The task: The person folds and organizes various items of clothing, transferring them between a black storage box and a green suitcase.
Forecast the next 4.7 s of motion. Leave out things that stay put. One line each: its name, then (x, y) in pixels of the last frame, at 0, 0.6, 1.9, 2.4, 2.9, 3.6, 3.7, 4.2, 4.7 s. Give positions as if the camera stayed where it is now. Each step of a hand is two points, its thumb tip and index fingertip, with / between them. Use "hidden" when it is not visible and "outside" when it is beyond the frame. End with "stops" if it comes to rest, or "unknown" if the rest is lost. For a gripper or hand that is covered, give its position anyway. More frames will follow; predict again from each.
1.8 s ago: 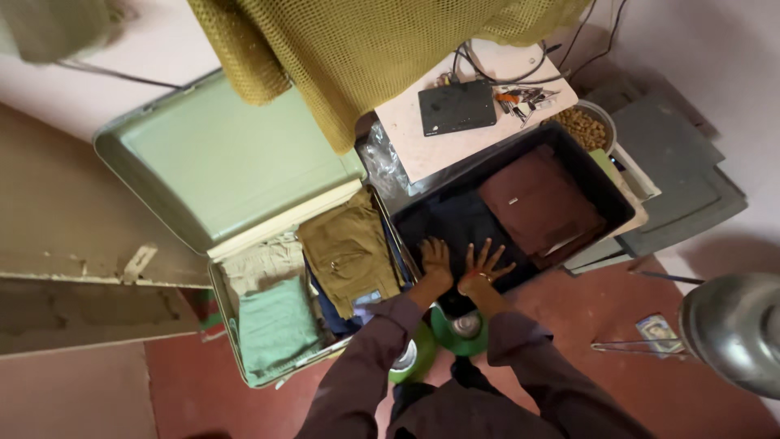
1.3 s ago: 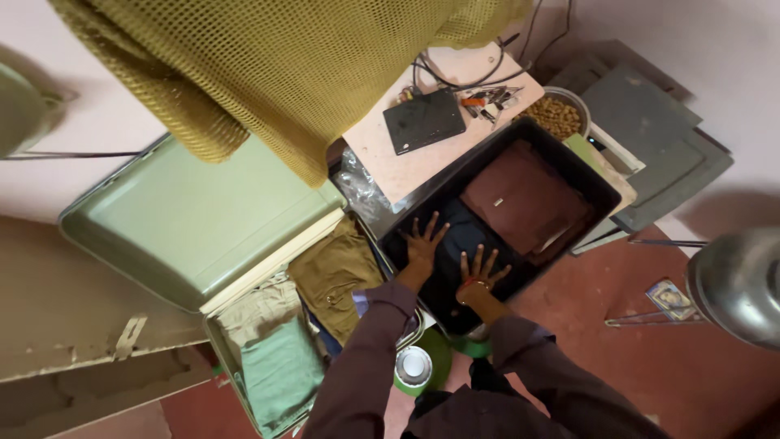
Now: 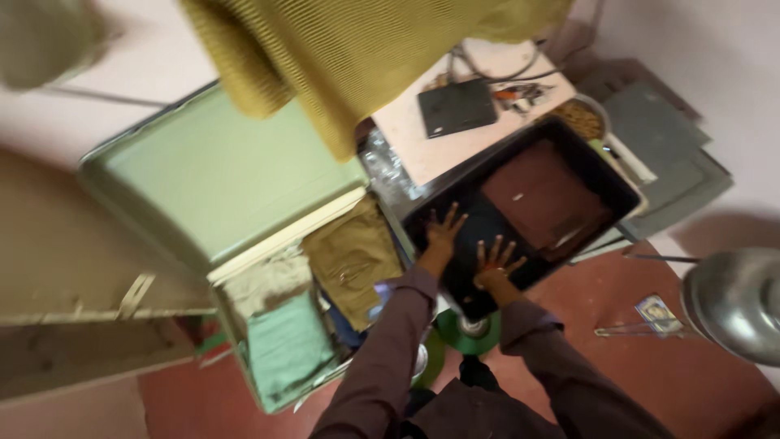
folded olive-brown trousers: (352, 260) (352, 260) (364, 267) (378, 263) (352, 266) (467, 245) (482, 240) (540, 188) (530, 193)
left hand: (448, 250)/(462, 216) (337, 317)/(320, 295) (338, 326)/(313, 300) (364, 290)/(353, 277) (353, 281)/(358, 271) (425, 275)/(414, 245) (436, 256)/(423, 230) (508, 197)/(488, 177) (511, 205)/(479, 189)
right hand: (472, 280)/(479, 238) (447, 254)/(455, 236) (389, 280)/(388, 265) (408, 273)/(409, 258) (360, 342)/(358, 307) (506, 290)/(524, 263) (520, 283)/(542, 259) (574, 208)/(589, 191) (559, 222)/(590, 214)

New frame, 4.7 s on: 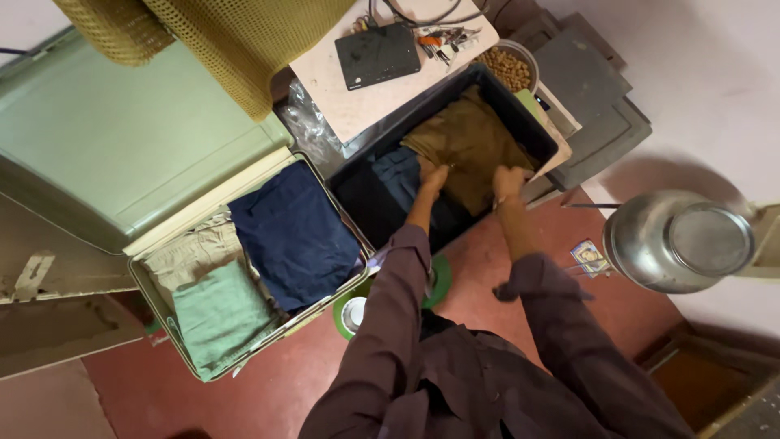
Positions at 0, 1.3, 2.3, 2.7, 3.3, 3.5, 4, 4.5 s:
left hand: (451, 159)/(419, 144) (455, 186)/(462, 140) (425, 236)/(390, 183) (423, 239)/(390, 184) (422, 238)/(390, 183) (423, 239)/(392, 184) (439, 243)/(435, 217) (308, 253)/(287, 240)
right hand: (499, 174)/(529, 163) (469, 208)/(485, 148) (466, 209)/(488, 148) (451, 187)/(456, 123) (458, 195)/(451, 153) (454, 190)/(454, 156) (434, 193)/(450, 175) (326, 270)/(324, 238)

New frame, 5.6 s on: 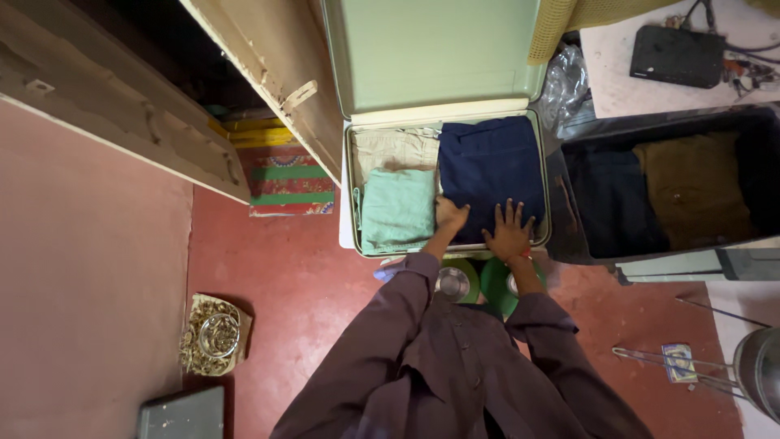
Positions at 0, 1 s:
left hand: (470, 201)/(444, 196) (481, 177)/(475, 164)
right hand: (482, 230)/(499, 202) (481, 252)/(488, 234)

